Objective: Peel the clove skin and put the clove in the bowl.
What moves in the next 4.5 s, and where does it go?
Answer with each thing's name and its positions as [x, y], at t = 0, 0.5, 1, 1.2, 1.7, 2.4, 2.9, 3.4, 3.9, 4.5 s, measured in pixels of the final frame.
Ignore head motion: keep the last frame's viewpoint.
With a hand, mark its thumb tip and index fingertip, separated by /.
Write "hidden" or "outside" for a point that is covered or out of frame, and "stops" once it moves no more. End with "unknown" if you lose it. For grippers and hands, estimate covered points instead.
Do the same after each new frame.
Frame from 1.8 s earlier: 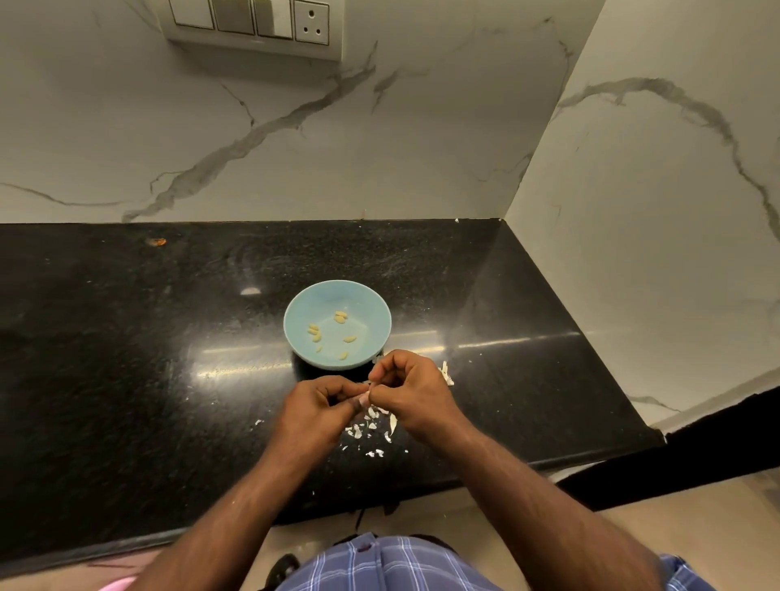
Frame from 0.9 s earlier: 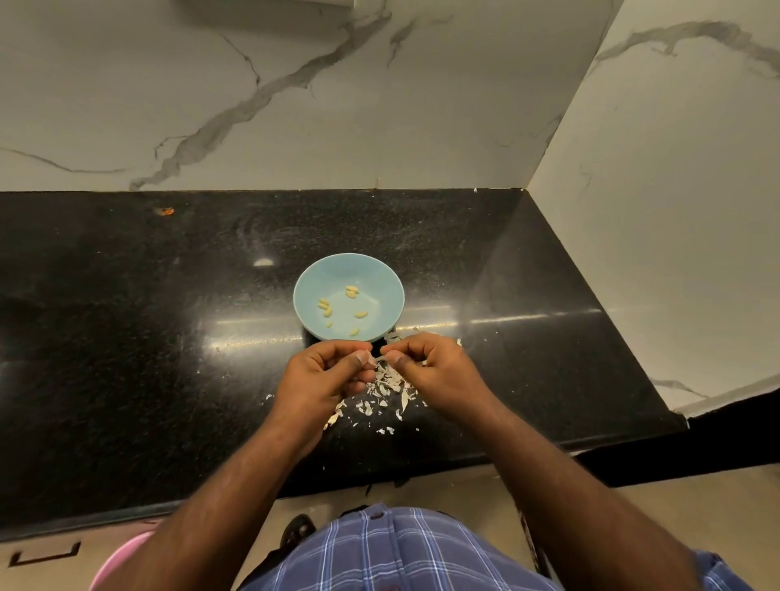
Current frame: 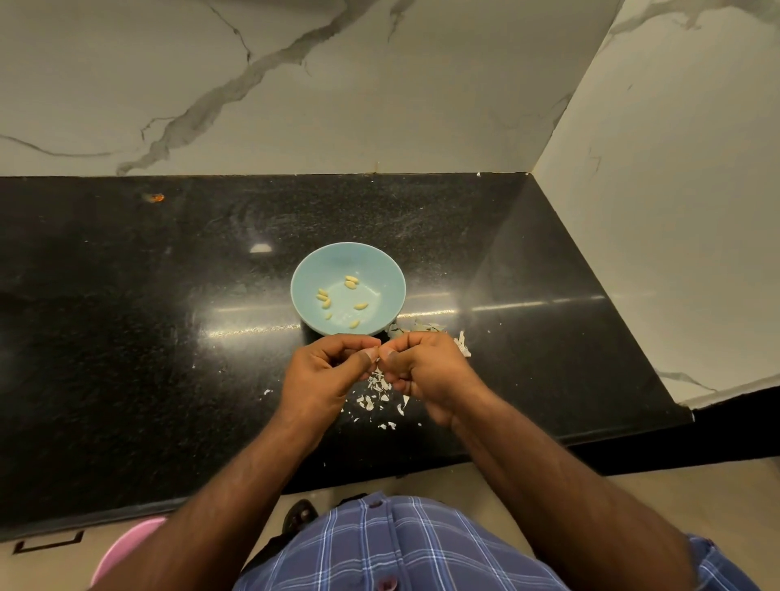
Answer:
left hand: [371, 352]/[377, 345] [369, 349]/[374, 346] [370, 349]/[373, 344] [369, 346]/[375, 350] [365, 346]/[360, 347] [371, 359]/[361, 348] [369, 358]/[360, 349] [367, 360]/[362, 345] [367, 356]/[357, 338] [371, 361]/[364, 348]
right hand: [381, 360]/[379, 358] [381, 347]/[380, 353] [383, 348]/[376, 355] [382, 339]/[378, 348] [393, 346]/[387, 344] [372, 354]/[376, 339] [378, 354]/[371, 344] [381, 351]/[372, 341] [375, 356]/[372, 340] [384, 354]/[380, 339]

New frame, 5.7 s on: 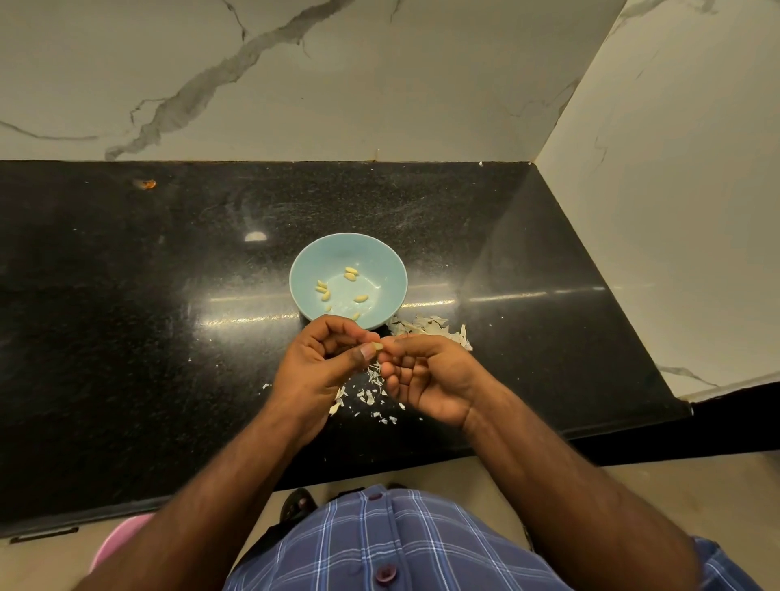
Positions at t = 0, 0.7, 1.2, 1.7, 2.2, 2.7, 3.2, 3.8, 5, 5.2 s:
small garlic clove: [378, 346] [375, 342] [375, 339] [371, 343] [380, 348] [396, 345] [383, 351] stops
left hand: [372, 352]/[362, 335] [365, 349]/[356, 328] [366, 345]/[366, 331] [357, 347]/[359, 334] [354, 344]/[367, 339] [360, 358]/[379, 354] [379, 356]/[379, 352] [369, 354]/[375, 350] [370, 356]/[378, 355] [368, 360]/[370, 348]
right hand: [382, 349]/[375, 349] [381, 342]/[377, 338] [386, 338]/[380, 333] [380, 342]/[374, 337] [393, 342]/[389, 339] [400, 347]/[398, 341] [387, 351]/[380, 338] [382, 346]/[377, 344] [383, 351]/[381, 350] [384, 352]/[381, 345]

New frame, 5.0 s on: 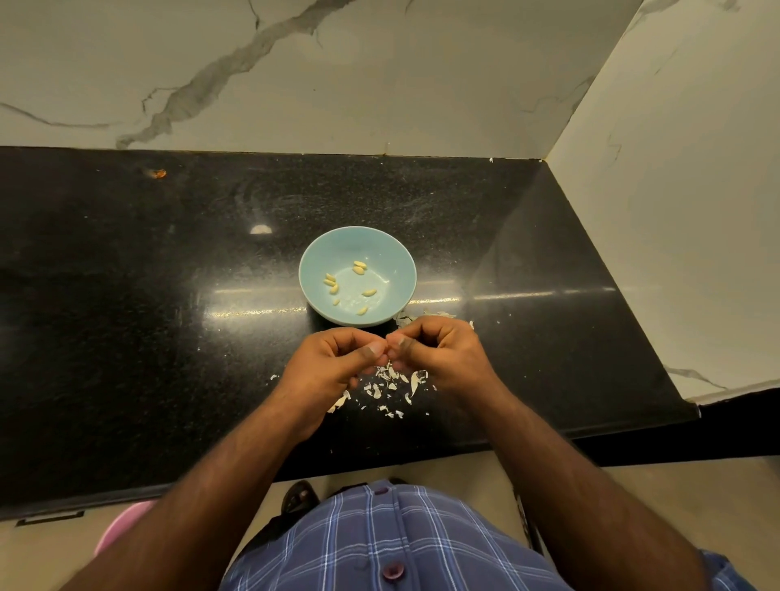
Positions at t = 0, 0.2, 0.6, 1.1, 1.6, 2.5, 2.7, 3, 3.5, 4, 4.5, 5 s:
small garlic clove: [389, 346] [386, 347] [378, 298] [367, 286] stops
plump garlic clove: hidden hidden hidden [339, 371] [345, 360] [391, 356] [393, 351] [392, 347] [383, 344] [390, 348] [394, 346] [393, 342]
left hand: [379, 349]/[387, 348] [377, 353]/[379, 341] [316, 338]/[322, 329] [310, 356]/[313, 347] [346, 362]/[345, 349] [391, 361]/[397, 345] [388, 354]/[394, 340] [388, 353]/[388, 338] [383, 349]/[384, 335] [387, 352]/[395, 338] [390, 350]/[393, 336] [385, 348]/[389, 333]
right hand: [392, 344]/[390, 343] [393, 345]/[390, 338] [379, 297]/[378, 286] [338, 366]/[345, 364] [349, 357]/[349, 355] [397, 347]/[397, 355] [400, 344]/[400, 355] [404, 348]/[396, 349] [411, 353]/[401, 343] [399, 347]/[396, 331] [402, 344]/[403, 327] [406, 351]/[403, 340]

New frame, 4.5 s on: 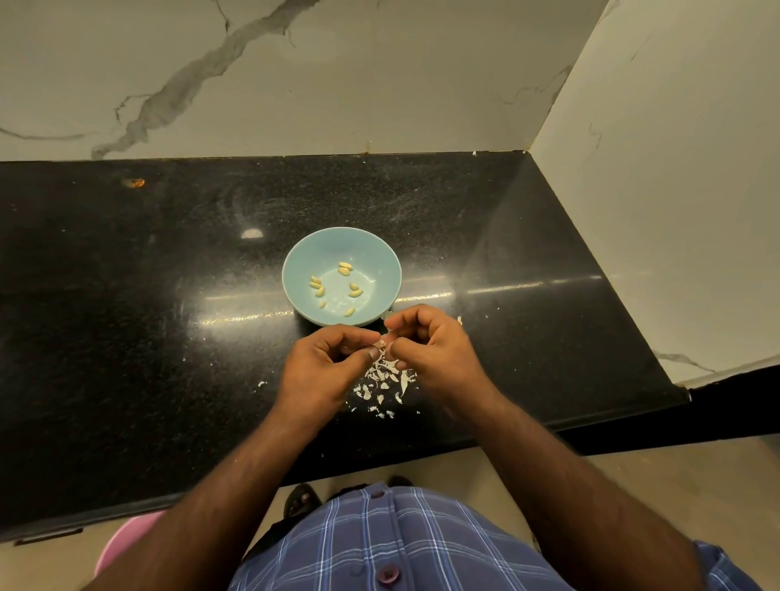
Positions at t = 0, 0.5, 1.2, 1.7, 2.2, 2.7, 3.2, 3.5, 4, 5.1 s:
plump garlic clove: [380, 346] [379, 343] [377, 344] [380, 340] [372, 349] [375, 352] [375, 358] [377, 361] [376, 361] [378, 349]
right hand: [388, 345]/[388, 327] [393, 351]/[389, 340] [377, 349]/[375, 336] [378, 347]/[382, 337] [379, 353]/[376, 350] [387, 351]/[382, 339] [385, 349]/[377, 335] [387, 346]/[377, 336] [394, 352]/[381, 330] [383, 350]/[382, 351]

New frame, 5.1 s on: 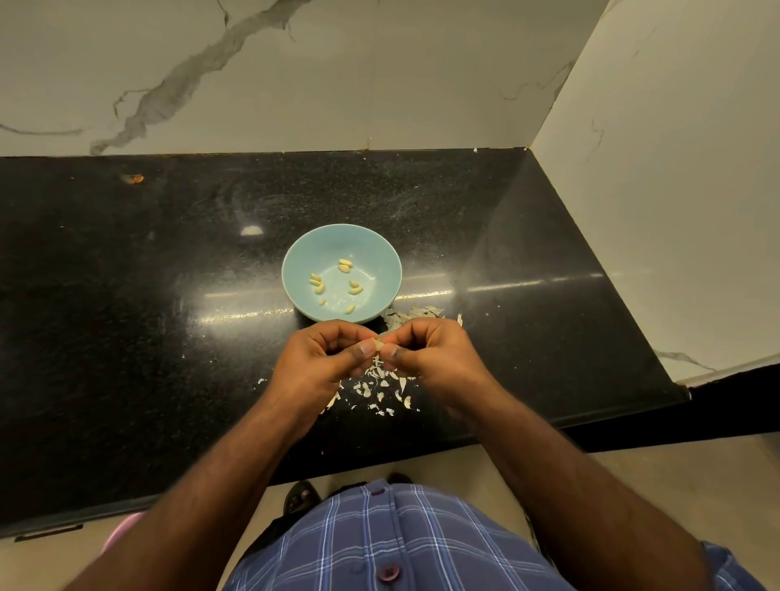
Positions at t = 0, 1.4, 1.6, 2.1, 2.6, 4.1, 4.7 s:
plump garlic clove: [378, 346] [377, 344] [374, 343] [378, 349] [376, 338] [339, 302] [339, 302]
left hand: [371, 344]/[374, 343] [371, 345]/[379, 332] [372, 346]/[381, 329] [375, 349]/[373, 332] [370, 344]/[364, 329] [311, 355]/[319, 343] [295, 364]/[306, 348]
right hand: [383, 348]/[382, 348] [386, 343]/[386, 341] [385, 341]/[385, 339] [382, 355]/[372, 325] [382, 345]/[383, 338] [383, 299]/[376, 296] [360, 367]/[348, 355]

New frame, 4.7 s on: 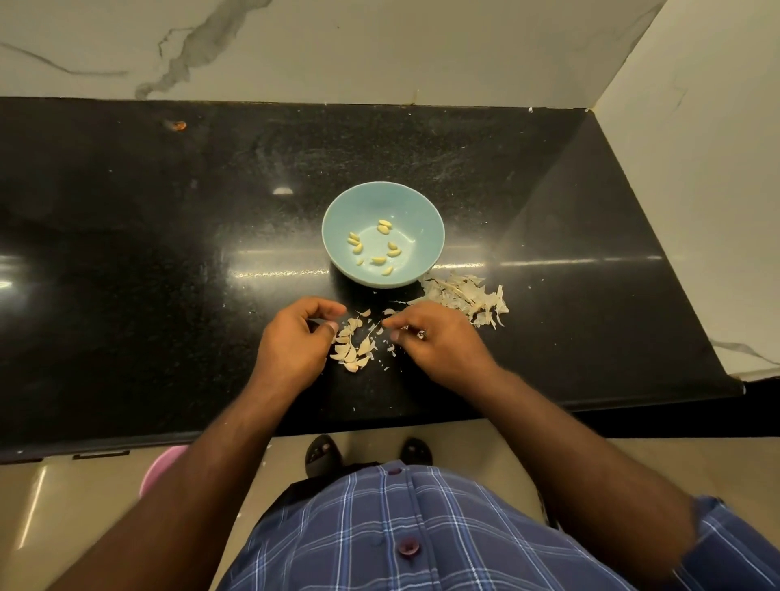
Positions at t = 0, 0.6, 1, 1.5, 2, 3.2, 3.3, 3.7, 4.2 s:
garlic clove with papery skin: hidden [376, 328] [396, 317] [411, 308] [405, 303] [409, 304] stops
left hand: [332, 321]/[343, 306] [332, 306]/[341, 294] [388, 316]/[389, 314] [401, 307]/[405, 310] [401, 311]/[403, 298] [404, 313]/[410, 299] [404, 312]/[409, 299] [405, 308]/[412, 301] [401, 311]/[413, 323]
right hand: [396, 330]/[385, 317] [378, 327]/[370, 310] [397, 322]/[389, 301] [408, 313]/[405, 299] [416, 306]/[409, 301] [419, 312]/[423, 293] [417, 312]/[422, 293] [420, 312]/[418, 297] [411, 314]/[410, 293]

